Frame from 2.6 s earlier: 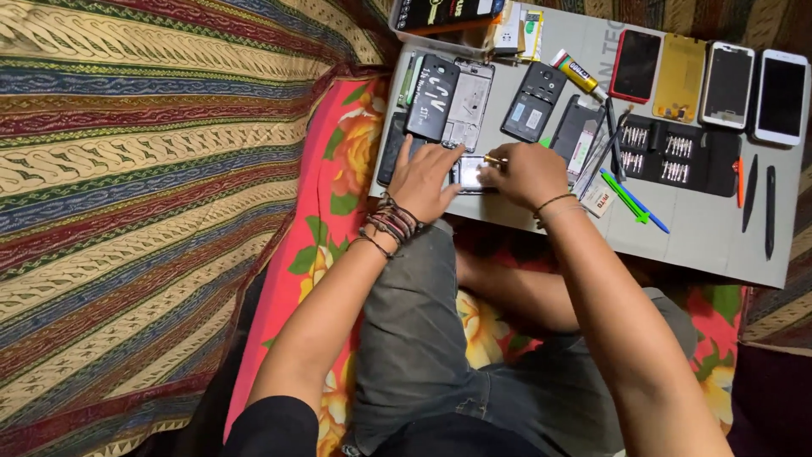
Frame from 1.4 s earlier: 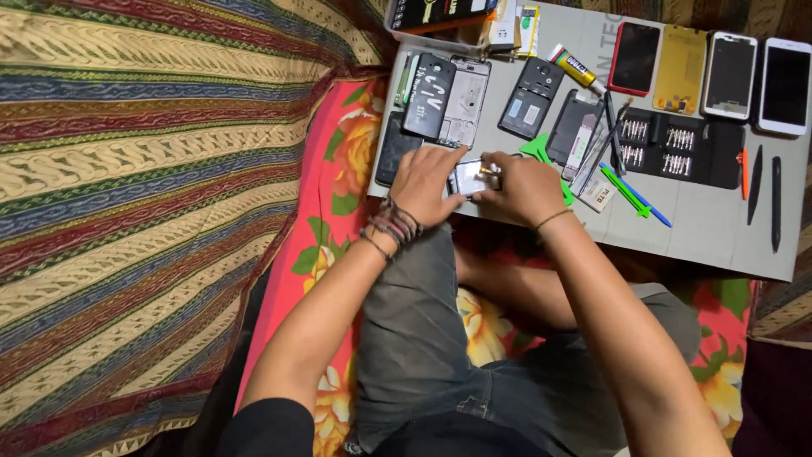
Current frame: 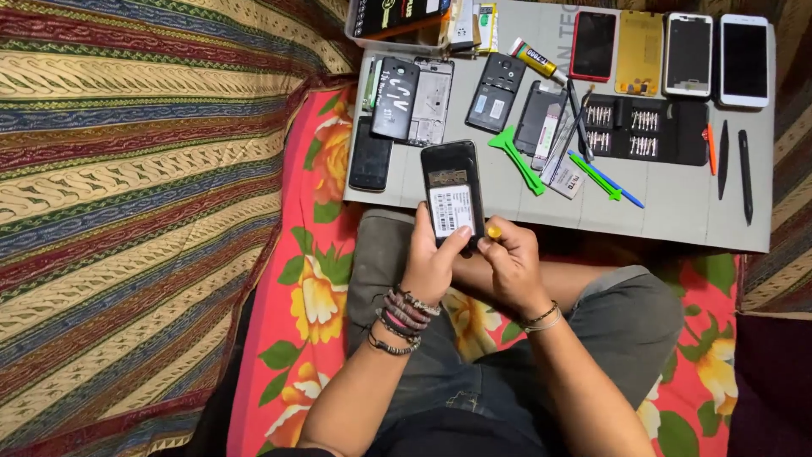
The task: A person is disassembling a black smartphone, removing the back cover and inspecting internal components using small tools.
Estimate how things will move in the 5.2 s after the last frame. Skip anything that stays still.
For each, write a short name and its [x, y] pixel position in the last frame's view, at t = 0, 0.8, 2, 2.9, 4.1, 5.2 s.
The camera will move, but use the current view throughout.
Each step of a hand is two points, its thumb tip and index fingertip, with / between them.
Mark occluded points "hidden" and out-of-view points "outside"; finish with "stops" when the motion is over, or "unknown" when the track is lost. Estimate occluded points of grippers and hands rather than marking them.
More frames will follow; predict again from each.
black smartphone with white label: [452, 193] [451, 199] [453, 197] [495, 245] [544, 262] [535, 268]
gold precision screwdriver: [494, 235] [502, 224] [526, 239] [569, 249] [614, 252] [599, 273]
left hand: [471, 228]/[456, 208] [469, 232]/[455, 211] [478, 238]/[457, 207] [484, 242]/[461, 212] [541, 260]/[548, 247] [537, 266]/[539, 254]
right hand: [480, 240]/[486, 255] [480, 232]/[483, 240] [496, 255]/[491, 242] [534, 255]/[531, 245] [565, 267]/[582, 243] [555, 274]/[553, 263]

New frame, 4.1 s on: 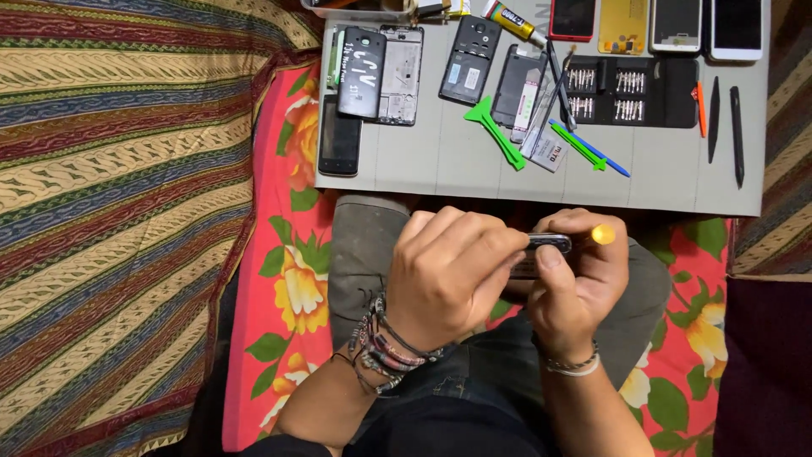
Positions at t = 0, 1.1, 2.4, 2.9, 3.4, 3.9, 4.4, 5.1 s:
black smartphone with white label: [523, 251] [512, 259] [494, 249] [486, 250] [469, 258] [465, 245] [466, 246] [473, 251]
gold precision screwdriver: [599, 237] [583, 261] [615, 306] [572, 242] [533, 239] [519, 234] [516, 222] [518, 224]
left hand: [517, 251]/[523, 238] [509, 260]/[512, 246] [486, 250]/[489, 226] [492, 260]/[493, 234] [455, 241]/[477, 222] [456, 253]/[475, 217] [460, 255]/[480, 228] [466, 261]/[477, 211]
right hand: [547, 255]/[565, 228] [535, 265]/[535, 251] [641, 343]/[596, 270] [527, 224]/[523, 206] [487, 221]/[487, 200] [472, 238]/[468, 216] [472, 239]/[468, 223] [492, 247]/[479, 232]

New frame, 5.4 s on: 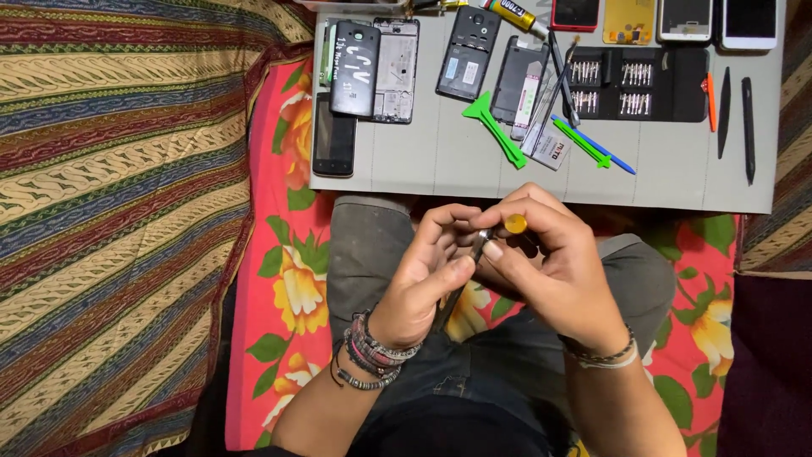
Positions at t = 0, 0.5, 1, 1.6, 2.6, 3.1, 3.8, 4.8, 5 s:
black smartphone with white label: [467, 269] [475, 284] [474, 287] [476, 293] [464, 282] [477, 270] [472, 264] [484, 254] [488, 262]
gold precision screwdriver: [515, 226] [515, 226] [516, 230] [523, 242] [523, 219] [525, 222] [495, 208] [542, 237] [558, 254]
left hand: [466, 266]/[477, 212] [478, 272]/[481, 214] [478, 277]/[480, 215] [479, 284]/[486, 219] [462, 258]/[481, 219] [473, 275]/[483, 226] [471, 264]/[474, 209] [472, 259]/[496, 228] [476, 264]/[505, 243]
right hand: [489, 251]/[477, 229] [496, 263]/[482, 232] [493, 270]/[484, 237] [502, 263]/[485, 236] [508, 240]/[491, 227] [508, 257]/[496, 220] [489, 253]/[477, 205] [522, 230]/[503, 230] [514, 250]/[508, 241]

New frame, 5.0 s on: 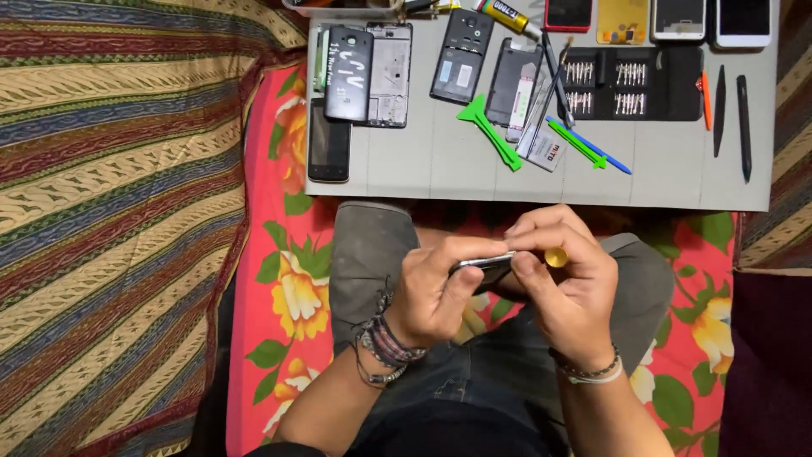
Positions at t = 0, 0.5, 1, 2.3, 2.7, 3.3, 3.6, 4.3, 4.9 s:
black smartphone with white label: [485, 267] [471, 253] [489, 265] [471, 253] [464, 246] [461, 234] [463, 248] [468, 260] [467, 246]
gold precision screwdriver: [554, 258] [531, 257] [513, 256] [548, 226] [546, 223] [533, 203] [525, 218] [517, 211] [504, 208]
left hand: [473, 269]/[502, 247] [451, 245]/[475, 231] [464, 248]/[465, 231] [462, 246]/[451, 244] [440, 228]/[444, 229] [449, 221]/[456, 224] [464, 225]/[468, 232] [475, 207]/[470, 245] [467, 217]/[463, 248]
right hand: [511, 254]/[505, 245] [502, 243]/[495, 236] [511, 254]/[502, 252] [506, 251]/[507, 241] [508, 231]/[502, 228] [504, 215]/[497, 205] [500, 221]/[492, 219] [492, 218]/[486, 225] [468, 210]/[472, 230]

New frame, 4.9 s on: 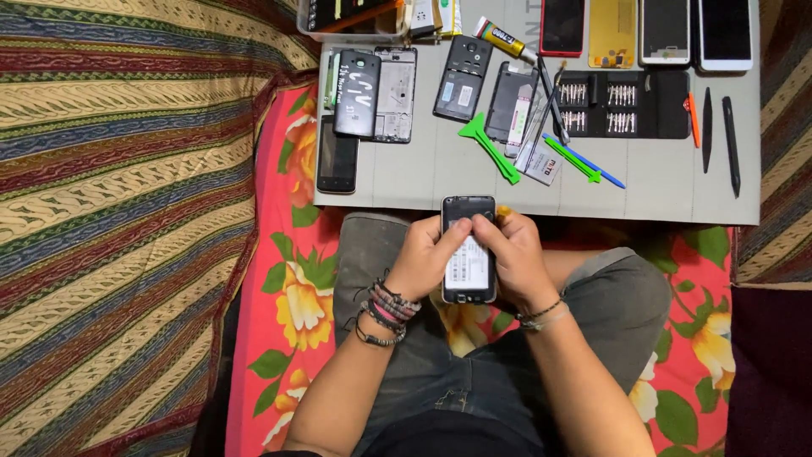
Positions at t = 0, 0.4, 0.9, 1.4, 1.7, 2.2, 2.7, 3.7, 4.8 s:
black smartphone with white label: [468, 250] [453, 223] [443, 167] [445, 163] [445, 164] [438, 162] stops
gold precision screwdriver: [504, 213] [484, 189] [470, 158] [486, 167] [479, 168] [486, 154] [502, 156] [532, 139] [552, 138]
wide green plastic pry tool: [490, 147] [490, 147] [490, 147] [490, 147] [490, 147] [490, 147] [484, 144] [540, 96] [529, 85]
flat metal pry blade with white label: [519, 119] [519, 119] [519, 119] [519, 119] [519, 119] [519, 119] [519, 119] [519, 119] [526, 102]
left hand: [469, 223]/[465, 252] [457, 198]/[452, 195] [459, 195]/[428, 127] [455, 183]/[438, 136] [457, 182]/[442, 142] [438, 168]/[426, 149] [448, 189]/[429, 166] [450, 182]/[429, 161] [448, 182]/[428, 166]
right hand: [469, 216]/[473, 235] [461, 190]/[460, 197] [469, 167]/[464, 166] [472, 170]/[479, 153] [465, 179]/[476, 154] [475, 172]/[483, 153] [491, 167]/[505, 160] [512, 153]/[535, 130] [552, 140]/[549, 134]

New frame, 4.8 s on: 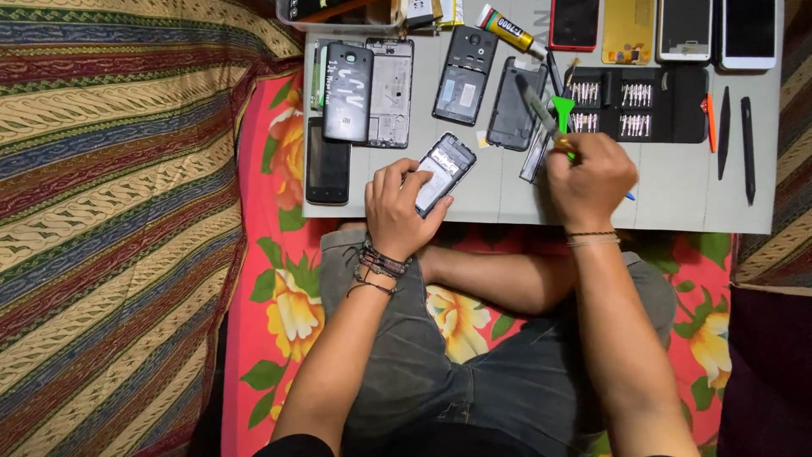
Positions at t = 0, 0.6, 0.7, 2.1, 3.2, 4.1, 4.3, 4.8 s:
gold precision screwdriver: [565, 147] [621, 153] [621, 149] [620, 159] [551, 134] [508, 131] [506, 130] [521, 157]
flat metal pry blade with white label: [538, 108] [568, 122] [570, 116] [594, 107] [593, 114] stops
right hand: [564, 150]/[561, 144] [608, 148]/[601, 169] [609, 144]/[605, 158] [610, 158]/[610, 157] [545, 123]/[541, 127] [507, 151]/[502, 137] [507, 151]/[501, 137] [514, 159]/[509, 142]

